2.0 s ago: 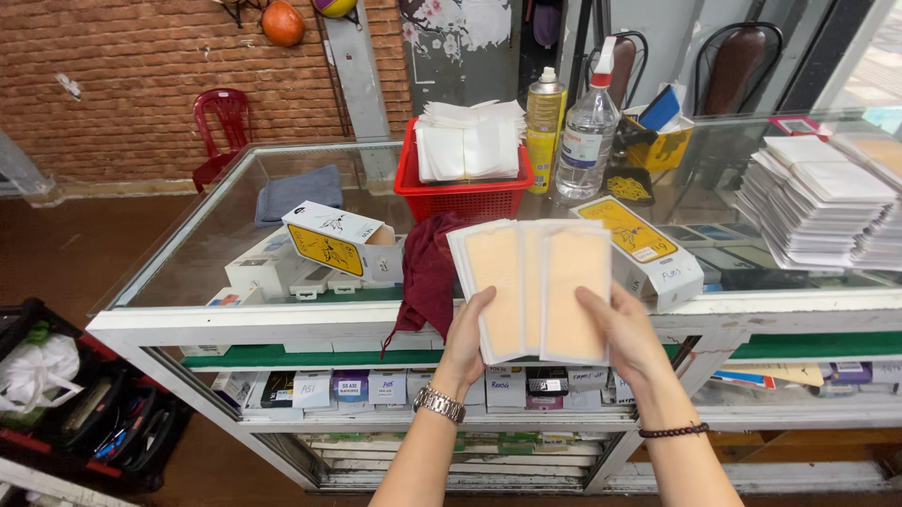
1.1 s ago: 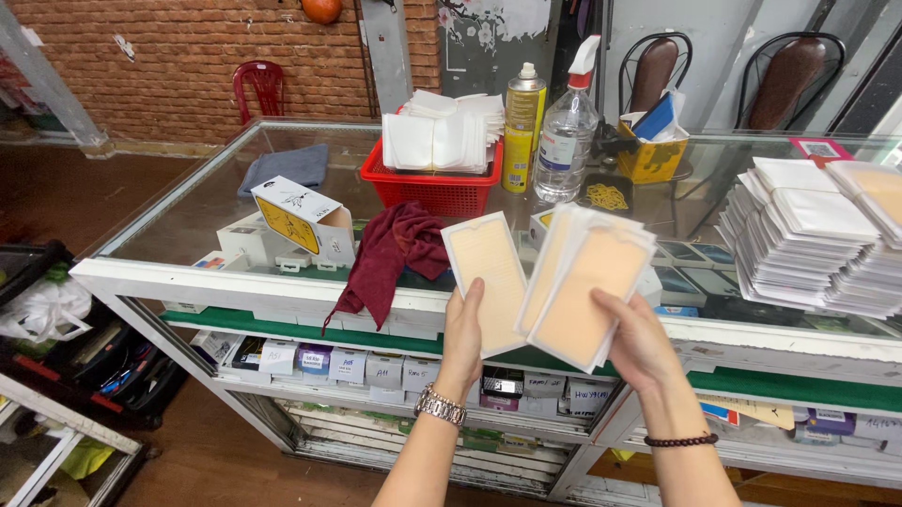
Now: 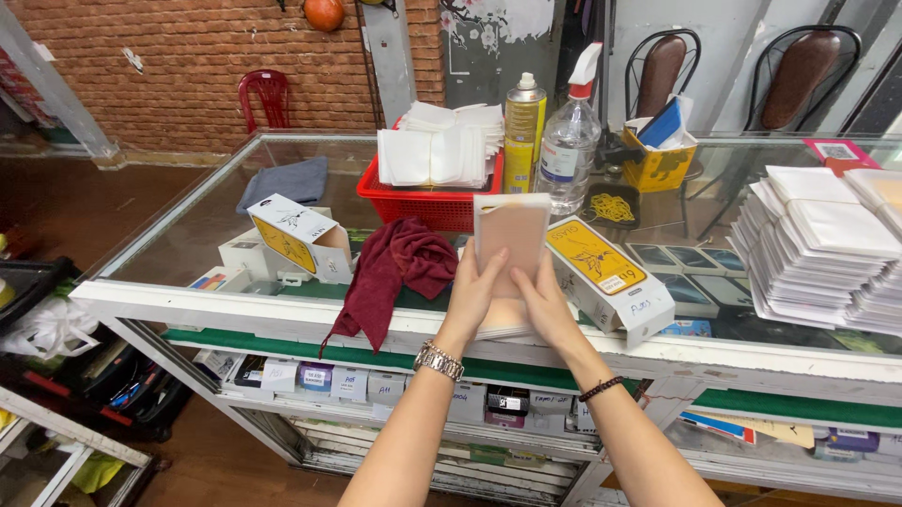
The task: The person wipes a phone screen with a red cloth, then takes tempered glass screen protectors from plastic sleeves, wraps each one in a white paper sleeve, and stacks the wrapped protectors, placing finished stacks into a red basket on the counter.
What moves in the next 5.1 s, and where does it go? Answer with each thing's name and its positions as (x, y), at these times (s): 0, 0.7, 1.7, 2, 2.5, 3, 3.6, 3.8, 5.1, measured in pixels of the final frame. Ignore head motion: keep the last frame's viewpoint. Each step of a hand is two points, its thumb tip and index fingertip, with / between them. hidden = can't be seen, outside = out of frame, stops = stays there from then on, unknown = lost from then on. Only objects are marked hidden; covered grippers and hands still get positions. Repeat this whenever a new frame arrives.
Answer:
stack of sleeved screen protectors: (510, 242) (697, 306) (605, 274) hidden hidden hidden hidden hidden hidden
stack of sleeved screen protectors: (505, 318) (505, 318) (505, 318) (505, 318) (490, 283) (482, 219) (510, 277) (538, 282) (497, 275)
yellow and white box with handwritten flap: (600, 272) (567, 245) (581, 238) (600, 266) (611, 269) stops
left hand: (503, 253)/(496, 232) (589, 255)/(593, 243) (597, 234)/(594, 250) (582, 310)/(585, 254) (476, 284)/(467, 281) (481, 247)/(459, 215) (503, 279)/(530, 275) (496, 295)/(512, 286) (441, 292)/(462, 282)
right hand: (514, 270)/(530, 233) (713, 324)/(709, 301) (582, 320)/(609, 268) (719, 295)/(707, 288) (508, 280)/(522, 281) (513, 245)/(515, 225) (526, 294)/(554, 256) (588, 279)/(596, 259) (589, 281)/(590, 260)

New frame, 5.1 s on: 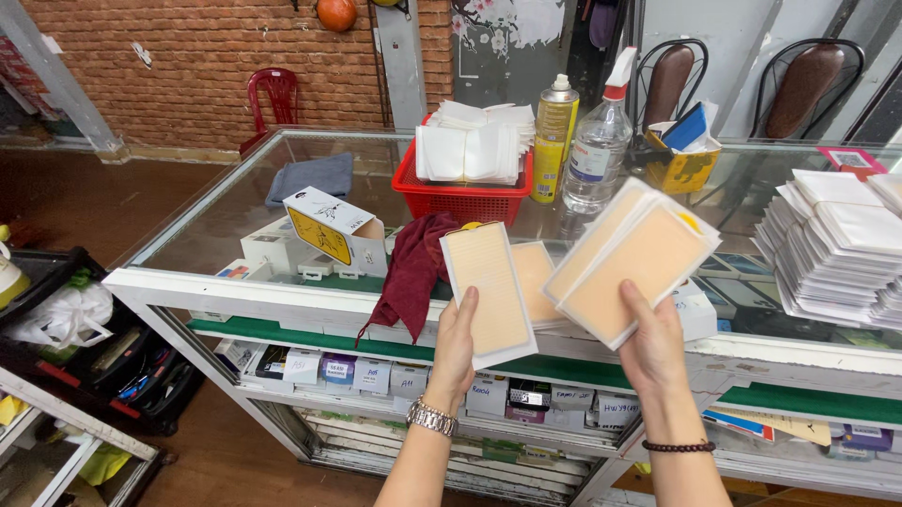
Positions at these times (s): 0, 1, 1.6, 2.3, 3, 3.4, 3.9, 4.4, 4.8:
stack of sleeved screen protectors: (571, 276) (542, 248) (772, 332) (655, 303) hidden hidden hidden hidden hidden
stack of sleeved screen protectors: (536, 279) (536, 279) (536, 279) (536, 279) (536, 279) (519, 286) (528, 238) (536, 284) (569, 287)
yellow and white box with handwritten flap: (693, 310) (693, 310) (637, 262) (653, 260) (643, 278) stops
left hand: (471, 292)/(489, 283) (537, 251)/(532, 225) (639, 280)/(651, 268) (645, 263)/(642, 262) (536, 287)/(533, 252) (491, 301)/(488, 290) (501, 263)/(491, 239) (518, 283)/(541, 279) (521, 301)/(524, 286)
right hand: (620, 286)/(618, 265) (545, 272)/(554, 243) (771, 352)/(800, 326) (687, 310)/(694, 298) (662, 304)/(659, 290) (528, 285)/(543, 282) (536, 256)/(545, 239) (534, 305)/(577, 251) (608, 293)/(609, 269)

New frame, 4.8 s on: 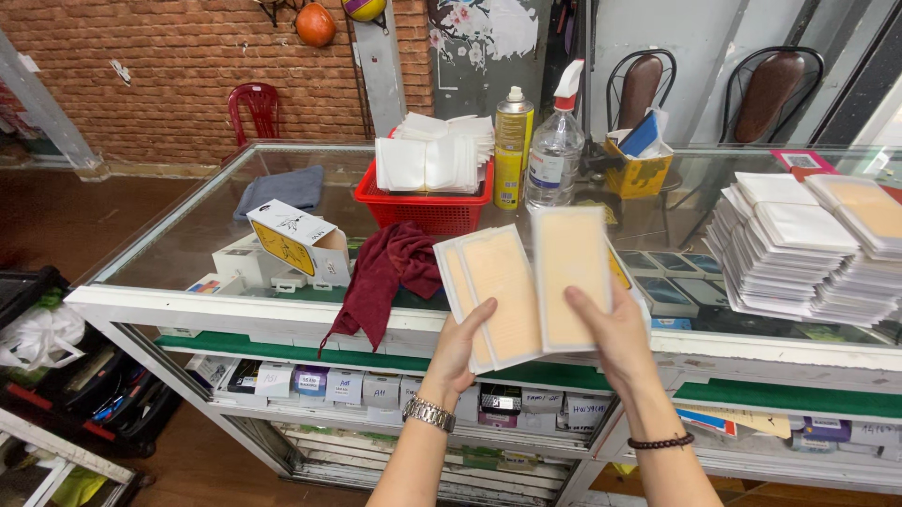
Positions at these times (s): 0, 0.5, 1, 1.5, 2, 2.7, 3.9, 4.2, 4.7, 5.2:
stack of sleeved screen protectors: (524, 287) (493, 298) (481, 294) (476, 294) (499, 263) (723, 333) hidden hidden hidden hidden
stack of sleeved screen protectors: (492, 305) (492, 305) (492, 305) (492, 305) (492, 305) (492, 305) (492, 305) (486, 294) (475, 276) (506, 283)
yellow and white box with handwritten flap: (627, 286) (627, 286) (627, 286) (627, 286) (627, 286) (604, 264) (619, 278) (611, 282) stops
left hand: (490, 304)/(495, 289) (474, 306)/(479, 295) (466, 299)/(474, 293) (452, 286)/(463, 275) (492, 271)/(494, 247) (599, 282)/(608, 273) (591, 321)/(594, 277) (461, 276)/(444, 263) (475, 285)/(488, 279) (468, 309)/(475, 293)
right hand: (571, 293)/(573, 270) (537, 312)/(533, 293) (524, 311)/(521, 299) (507, 308)/(505, 292) (505, 285)/(521, 249) (714, 355)/(745, 326) (643, 353)/(656, 340) (510, 301)/(517, 288) (489, 299)/(501, 278) (565, 280)/(569, 264)

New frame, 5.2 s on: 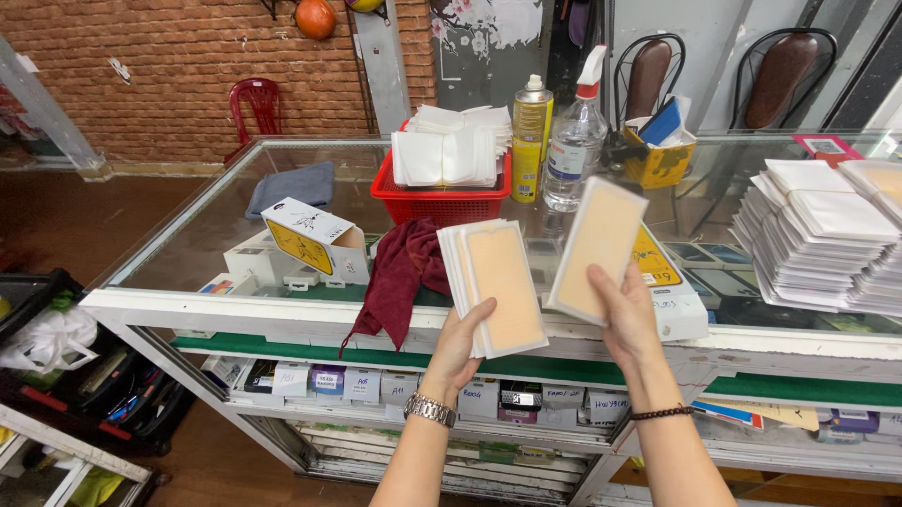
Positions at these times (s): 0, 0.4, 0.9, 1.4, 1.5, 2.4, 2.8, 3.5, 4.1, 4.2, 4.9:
stack of sleeved screen protectors: (536, 275) (521, 277) (500, 280) (518, 249) (515, 266) (769, 286) (753, 348) (696, 325) hidden hidden hidden
yellow and white box with handwritten flap: (662, 277) (662, 277) (662, 277) (662, 277) (662, 277) (648, 270) (656, 253) (679, 273) (674, 264) (666, 260) (601, 282)
left hand: (489, 302)/(494, 285) (467, 298)/(478, 288) (456, 297)/(463, 285) (475, 251)/(480, 240) (479, 256)/(490, 243) (623, 323)/(646, 277) (653, 259)/(647, 251) (658, 291)/(659, 288) (653, 278)/(655, 275) (650, 282)/(655, 271) (580, 317)/(555, 273)
right hand: (590, 270)/(592, 253) (572, 280)/(569, 264) (550, 288)/(543, 272) (525, 268)/(538, 241) (521, 275)/(539, 249) (751, 310)/(764, 292) (718, 367)/(746, 333) (682, 301)/(700, 289) (612, 343)/(658, 296) (618, 342)/(648, 296) (634, 286)/(612, 291)

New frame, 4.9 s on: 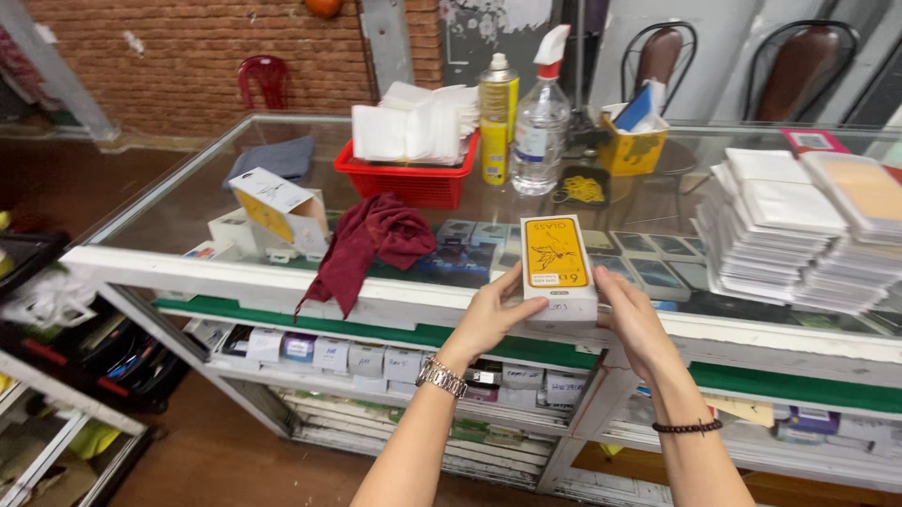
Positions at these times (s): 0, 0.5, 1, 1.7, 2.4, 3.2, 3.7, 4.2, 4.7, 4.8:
yellow and white box with handwritten flap: (557, 268) (383, 324) (258, 397) (220, 373) (222, 365) (222, 366) (229, 363) (235, 357) (211, 345) (211, 345)
left hand: (544, 304)/(527, 259) (340, 384)/(354, 325) (220, 423)/(246, 391) (222, 396)/(215, 386) (220, 381)/(212, 399) (230, 368)/(212, 387) (244, 391)/(226, 399) (255, 364)/(249, 362) (242, 376)/(228, 374) (230, 363)/(221, 357)
right hand: (602, 276)/(584, 281) (396, 387)/(428, 359) (280, 440)/(313, 419) (253, 394)/(255, 391) (247, 373)/(278, 354) (251, 371)/(279, 367) (281, 407)/(283, 411) (284, 411)/(281, 417) (263, 369)/(266, 366) (248, 356)/(254, 344)

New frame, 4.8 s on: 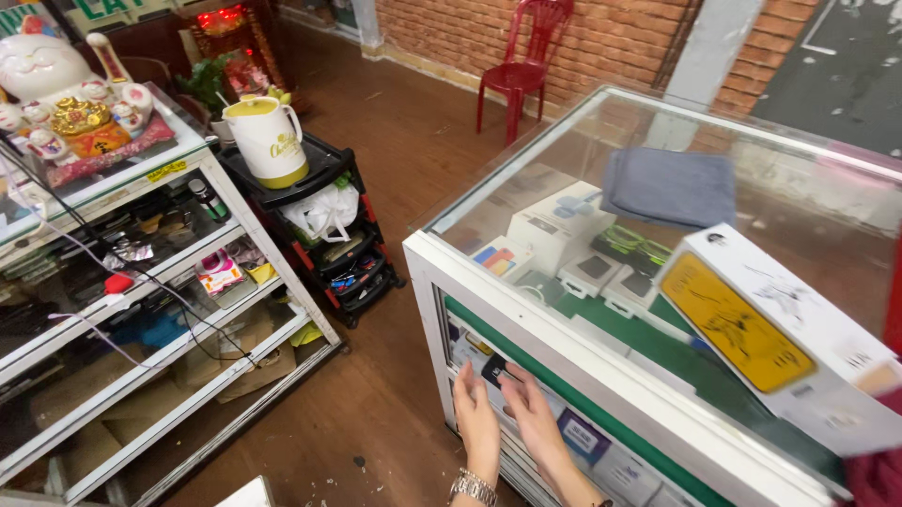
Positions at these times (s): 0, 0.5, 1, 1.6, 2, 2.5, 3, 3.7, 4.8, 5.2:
yellow and white box with sticker on flap: (761, 321) (761, 321) (702, 290) (785, 374) (841, 413) (802, 506) (834, 492) outside (811, 434) outside
dark red cloth: (881, 458) (881, 458) outside outside outside outside outside outside outside outside
left hand: (480, 379)/(467, 361) (695, 343)/(707, 284) (829, 361)/(858, 279) (848, 416)/(821, 388) outside/(900, 448) (850, 471)/(829, 419) (859, 481)/(778, 389) outside (836, 468)/(841, 427) outside/(891, 458)
right hand: (505, 386)/(507, 367) (863, 396)/outside outside outside outside outside outside outside outside outside

